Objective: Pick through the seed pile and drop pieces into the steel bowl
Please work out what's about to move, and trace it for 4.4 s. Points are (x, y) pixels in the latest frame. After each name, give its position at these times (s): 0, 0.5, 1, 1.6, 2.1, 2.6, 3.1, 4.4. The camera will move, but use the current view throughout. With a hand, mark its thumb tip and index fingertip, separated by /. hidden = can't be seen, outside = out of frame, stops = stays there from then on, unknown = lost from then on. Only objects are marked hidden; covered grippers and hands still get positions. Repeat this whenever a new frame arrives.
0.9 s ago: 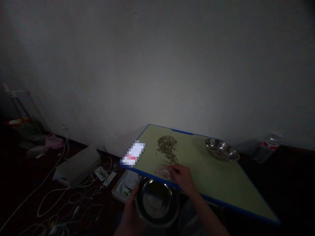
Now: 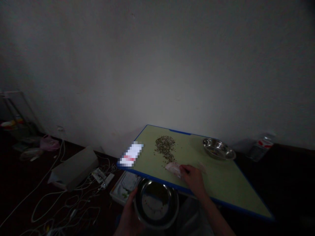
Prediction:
clear pink plastic scraper: (173, 168) (170, 167) (168, 166) (166, 166) (164, 166) (164, 166) (163, 166) (160, 170)
right hand: (181, 167)/(178, 168) (177, 164)/(174, 165) (174, 162)/(171, 163) (172, 163)/(169, 164) (170, 163)/(167, 165) (170, 163)/(167, 165) (169, 163)/(166, 166) (166, 165)/(164, 171)

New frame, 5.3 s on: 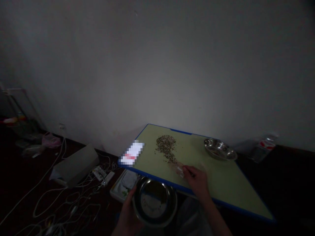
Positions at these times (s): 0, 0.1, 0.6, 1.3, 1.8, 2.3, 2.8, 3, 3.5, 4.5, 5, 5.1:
clear pink plastic scraper: (177, 169) (169, 169) (166, 168) (176, 169) (181, 166) (179, 166) (176, 165) (175, 164) (172, 166) (156, 170) (167, 171) (170, 170)
right hand: (184, 168)/(181, 168) (176, 170)/(172, 169) (174, 179)/(167, 171) (187, 178)/(182, 173) (189, 171)/(184, 169) (185, 168)/(182, 168) (183, 166)/(179, 166) (182, 165)/(178, 166) (182, 169)/(176, 168) (159, 182)/(156, 176) (171, 185)/(168, 181) (174, 185)/(171, 182)

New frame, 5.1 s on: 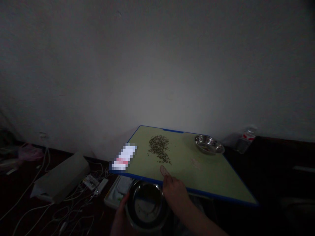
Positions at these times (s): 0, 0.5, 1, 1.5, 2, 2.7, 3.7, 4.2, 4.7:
clear pink plastic scraper: (164, 171) (173, 171) (183, 165) (186, 162) (180, 166) (176, 167) (164, 175) (177, 172) (193, 164)
right hand: (169, 185)/(165, 183) (182, 184)/(176, 180) (190, 176)/(185, 171) (192, 169)/(190, 168) (189, 169)/(184, 169) (185, 170)/(180, 169) (174, 185)/(168, 179) (187, 184)/(180, 178) (199, 170)/(196, 170)

